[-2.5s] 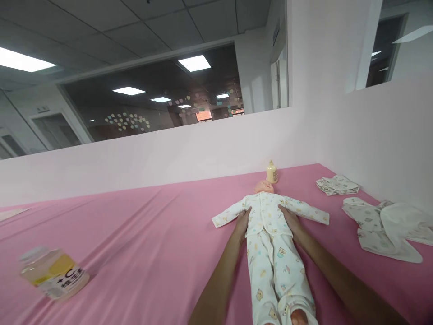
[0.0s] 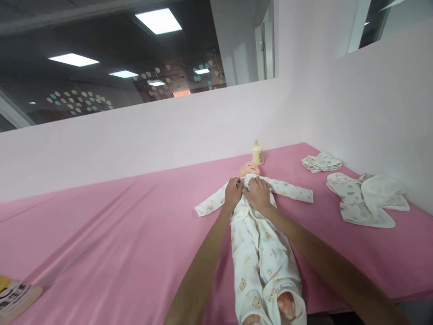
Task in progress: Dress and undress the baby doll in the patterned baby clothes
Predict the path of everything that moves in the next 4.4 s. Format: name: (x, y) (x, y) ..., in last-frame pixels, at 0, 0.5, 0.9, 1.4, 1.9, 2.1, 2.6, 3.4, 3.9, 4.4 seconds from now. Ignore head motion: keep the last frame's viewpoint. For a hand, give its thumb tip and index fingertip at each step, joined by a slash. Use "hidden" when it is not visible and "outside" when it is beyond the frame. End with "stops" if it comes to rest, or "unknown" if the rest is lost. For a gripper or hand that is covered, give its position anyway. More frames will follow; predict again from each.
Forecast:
white patterned baby shirt: (250, 199) (250, 198) (250, 199) (250, 198) (251, 195) (251, 195) (250, 196) (264, 190) (262, 189) (257, 191)
left hand: (242, 181)/(244, 180) (245, 188)/(247, 183) (245, 188)/(248, 184) (238, 185)/(240, 187) (245, 204)/(250, 195) (246, 204)/(251, 197) (243, 197)/(245, 204) (202, 194)/(205, 197) (226, 184)/(224, 186) (218, 188)/(217, 192)
right hand: (247, 187)/(249, 186) (251, 185)/(252, 188) (249, 185)/(252, 188) (250, 187)/(252, 183) (256, 197)/(254, 199) (256, 199)/(253, 201) (253, 198)/(251, 202) (308, 182)/(308, 184) (268, 186)/(265, 185) (233, 194)/(228, 189)

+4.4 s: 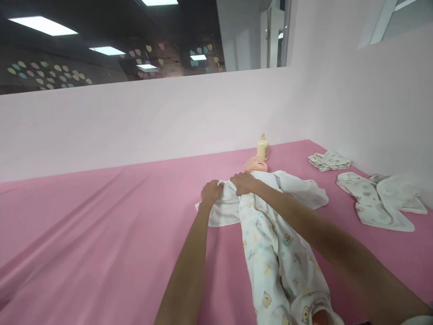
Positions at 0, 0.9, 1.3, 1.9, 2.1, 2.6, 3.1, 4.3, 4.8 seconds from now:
baby doll: (269, 219) (271, 212) (270, 210) (263, 220) (263, 219) (260, 214) (256, 210) (253, 207) (253, 205)
white patterned baby shirt: (264, 188) (250, 198) (249, 199) (252, 193) (253, 191) (274, 185) (277, 185) (290, 199) (288, 199)
left hand: (221, 183)/(220, 187) (213, 191)/(211, 196) (214, 192)/(213, 196) unknown
right hand: (239, 190)/(233, 184) (246, 176)/(243, 168) (249, 170)/(247, 164) (235, 187)/(234, 177) (249, 177)/(246, 171) (309, 180)/(313, 186) (337, 177)/(332, 179) (301, 184)/(300, 183) (314, 186)/(309, 184)

